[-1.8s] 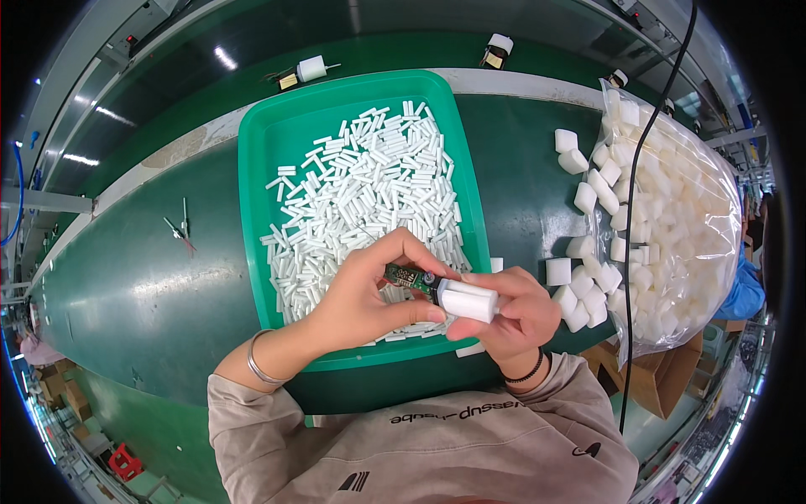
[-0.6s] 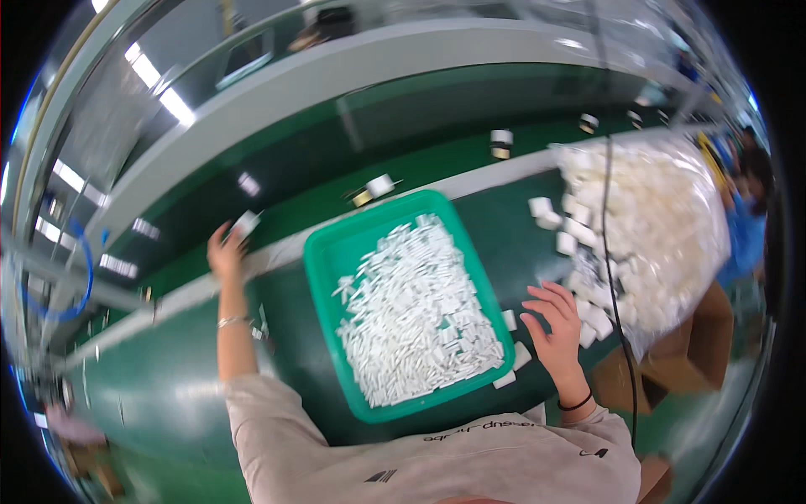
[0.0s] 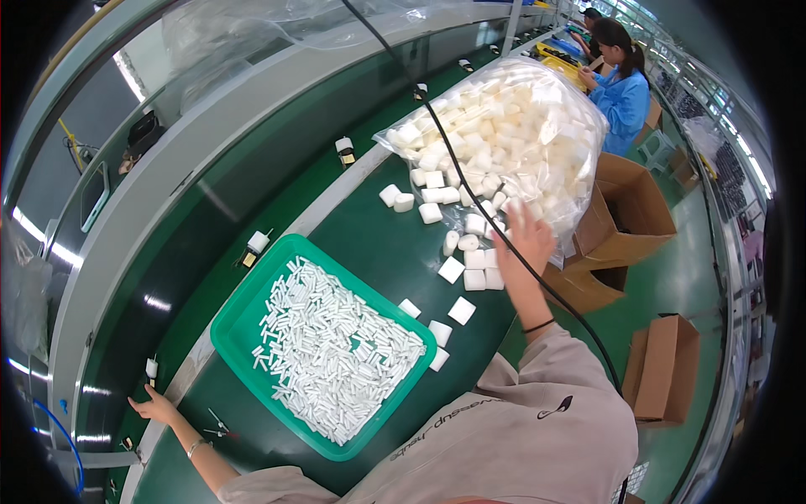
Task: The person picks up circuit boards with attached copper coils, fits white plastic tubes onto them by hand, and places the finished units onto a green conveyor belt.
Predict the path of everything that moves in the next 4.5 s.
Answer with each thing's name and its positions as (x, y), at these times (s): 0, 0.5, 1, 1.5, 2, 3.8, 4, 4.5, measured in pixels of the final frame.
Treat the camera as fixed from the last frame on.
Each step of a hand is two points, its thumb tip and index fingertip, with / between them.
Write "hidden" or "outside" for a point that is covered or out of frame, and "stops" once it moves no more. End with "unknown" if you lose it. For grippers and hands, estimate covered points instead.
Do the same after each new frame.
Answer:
bunch of white foam sleeves: (485, 186) (485, 186) (496, 199) (471, 218) (452, 227) (433, 239) (410, 241) (406, 222)
left hand: (147, 380)/(130, 394) (146, 384)/(133, 393) (145, 386)/(135, 392) (145, 389)/(136, 394) (145, 388)/(138, 392) (306, 418)/(276, 399) (304, 422)/(273, 402) (249, 417)/(218, 406)
right hand: (504, 236)/(520, 210) (511, 210)/(540, 187) (528, 196)/(541, 188) (517, 209)/(522, 206) (486, 219)/(487, 213) (422, 303)/(407, 290) (413, 260)/(403, 250) (360, 170)/(360, 163)

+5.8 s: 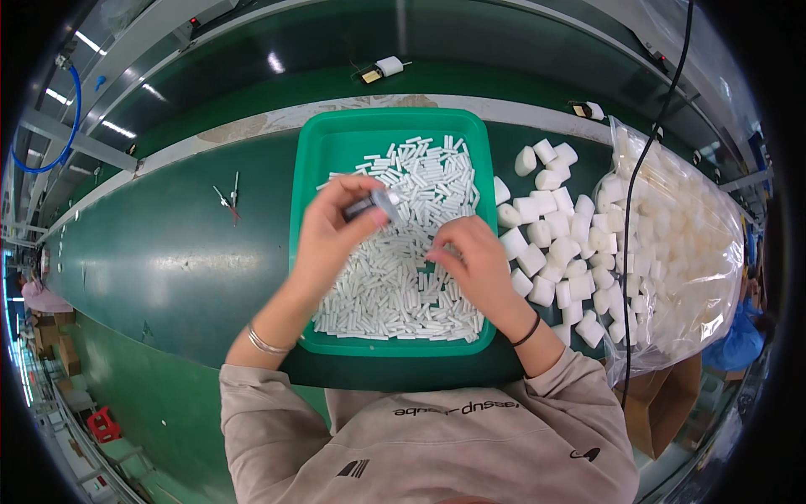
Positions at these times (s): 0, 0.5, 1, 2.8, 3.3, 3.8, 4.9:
circuit board unit with metal rod: (369, 205) (423, 249) (437, 258) (398, 221) (385, 217) (408, 240) (416, 195)
white foam sleeve: hidden hidden (511, 212) (518, 203) (476, 218) (453, 253) (442, 198)
small white tube: hidden (479, 265) (454, 278) (448, 248) (437, 229) (448, 264) hidden
left hand: (381, 208)/(376, 182) (419, 272)/(423, 243) (435, 294)/(443, 263) (422, 268)/(416, 235) (412, 256)/(394, 221) (419, 280)/(406, 248) (397, 217)/(389, 189)
right hand: (436, 259)/(447, 246) (473, 272)/(474, 248) (454, 291)/(461, 250) (508, 232)/(514, 200) (484, 239)/(497, 206) (460, 273)/(464, 249) (433, 285)/(478, 214)

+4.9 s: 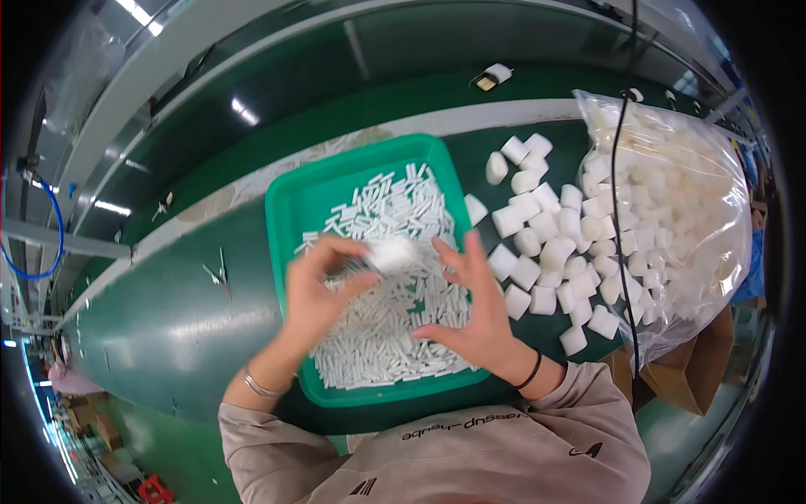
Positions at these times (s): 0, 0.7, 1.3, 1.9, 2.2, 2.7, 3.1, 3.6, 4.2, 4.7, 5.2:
circuit board unit with metal rod: (365, 262) (258, 171) stops
circuit board unit with metal rod: (165, 202) (165, 202) (165, 202) (165, 202) (165, 202) (197, 168) (308, 240) (355, 334) (365, 367) (351, 361) (335, 341)
white foam sleeve: (394, 256) (271, 157) stops
small white tube: hidden hidden hidden hidden hidden hidden hidden (457, 274) (461, 286) (449, 304) (435, 282)
left hand: (368, 270)/(353, 245) (263, 195)/(232, 182) (282, 248)/(273, 238) (284, 247)/(274, 238) (251, 235)/(227, 222) (213, 163)/(203, 164) (367, 223)/(362, 185) (425, 296)/(405, 271) (440, 323)/(422, 292) (440, 313)/(418, 280) (426, 291)/(405, 263)
right hand: (418, 331)/(448, 249) (423, 321)/(416, 305) (430, 321)/(427, 306) (434, 314)/(439, 304) (432, 336)/(433, 317) (450, 321)/(456, 309) (460, 276)/(460, 265) (459, 281)/(459, 273) (462, 289)/(463, 280) (480, 264)/(485, 243) (503, 251)/(503, 224)

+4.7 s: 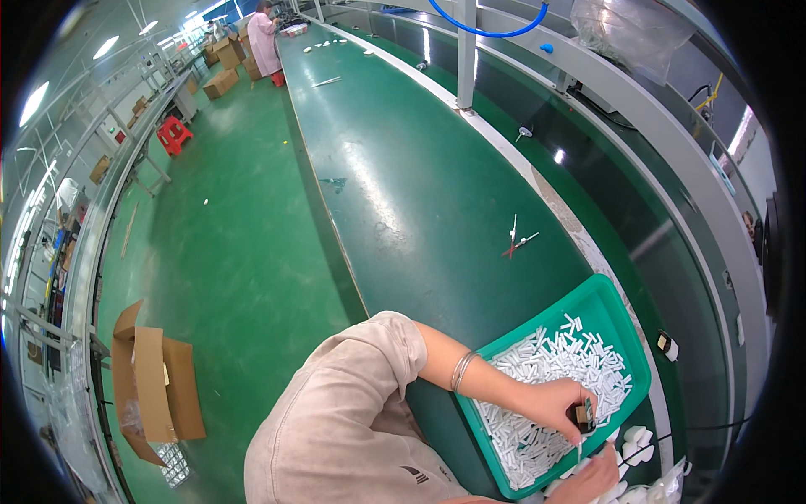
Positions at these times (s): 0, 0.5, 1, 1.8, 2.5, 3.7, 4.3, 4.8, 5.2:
circuit board unit with metal rod: (583, 416) (587, 400) (576, 407) (541, 396) (519, 411) (618, 253) stops
circuit board unit with metal rod: (524, 131) (524, 131) (524, 131) (524, 131) (524, 131) (585, 191) (627, 207) (605, 389) (591, 390)
white foam sleeve: hidden hidden (580, 466) (506, 435) (502, 443) (628, 265) stops
small white tube: (579, 447) (589, 432) (592, 434) (584, 430) (568, 441) hidden hidden hidden hidden
left hand: (575, 445)/(587, 421) (583, 429)/(593, 407) (577, 434)/(593, 417) (568, 423)/(587, 405) (549, 440)/(570, 420) (620, 213)/(608, 199) (628, 225)/(619, 217) (590, 406)/(604, 383) (583, 407)/(597, 384)
right hand: (592, 452)/(604, 448) (589, 461)/(605, 453) (587, 457)/(604, 456) (557, 441)/(579, 434) (556, 448)/(579, 451) (530, 441)/(539, 434) (539, 447)/(549, 444) (565, 448)/(576, 444) (565, 447)/(577, 442)

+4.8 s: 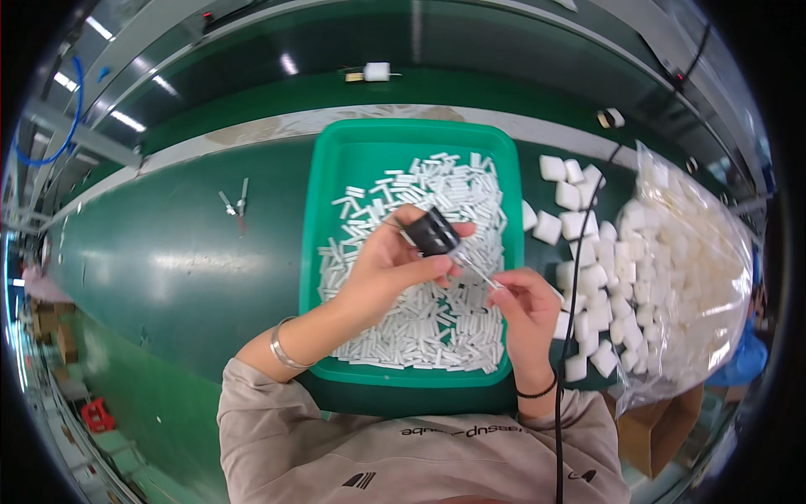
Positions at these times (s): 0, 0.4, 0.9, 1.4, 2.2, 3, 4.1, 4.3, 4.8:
circuit board unit with metal rod: (431, 234) (423, 242) (449, 263) (449, 275) (450, 278) (445, 278) (429, 247) (431, 252) (438, 268)
white foam sleeve: (547, 228) (547, 228) (547, 228) (547, 228) (547, 228) (547, 228) (547, 226) (551, 234) (500, 284)
small white tube: (496, 286) (491, 290) (484, 284) (487, 293) (488, 293) (476, 298) (475, 261) (481, 260) (480, 282)
left hand: (443, 259)/(432, 220) (439, 268)/(427, 228) (464, 311)/(454, 256) (461, 308)/(465, 264) (456, 311)/(462, 271) (462, 310)/(452, 277) (448, 271)/(438, 241) (449, 274)/(439, 240) (449, 293)/(440, 251)
right hand: (491, 295)/(496, 281) (485, 301)/(492, 284) (490, 294)/(494, 282) (489, 300)/(494, 293) (488, 305)/(498, 292) (479, 310)/(491, 294) (545, 239)/(554, 204) (548, 244)/(556, 218) (488, 300)/(502, 267)

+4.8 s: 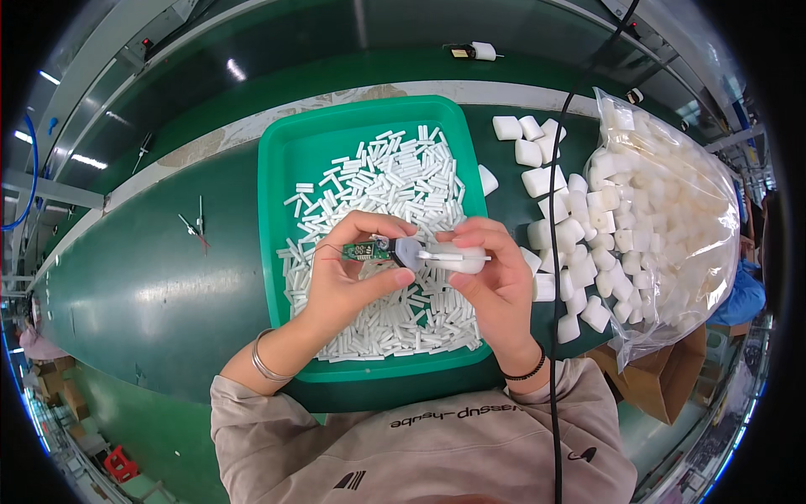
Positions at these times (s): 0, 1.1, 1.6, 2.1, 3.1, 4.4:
circuit board unit with metal rod: (384, 251) (411, 278) (366, 165) (296, 56) stops
circuit board unit with metal rod: (145, 146) (145, 146) (145, 146) (168, 100) (379, 233) (376, 225)
white foam sleeve: (456, 257) (459, 293) (417, 165) (315, 45) stops
small white tube: hidden hidden hidden hidden (478, 244) (427, 233)
left hand: (410, 275)/(393, 233) (428, 321)/(432, 284) (393, 200)/(384, 172) (223, 96)/(184, 98) (400, 251)/(392, 208) (403, 247)/(372, 181)
right hand: (454, 275)/(462, 238) (434, 330)/(474, 309) (434, 298)/(504, 215) (416, 323)/(418, 300) (479, 248)/(474, 235) (498, 197)/(490, 159)

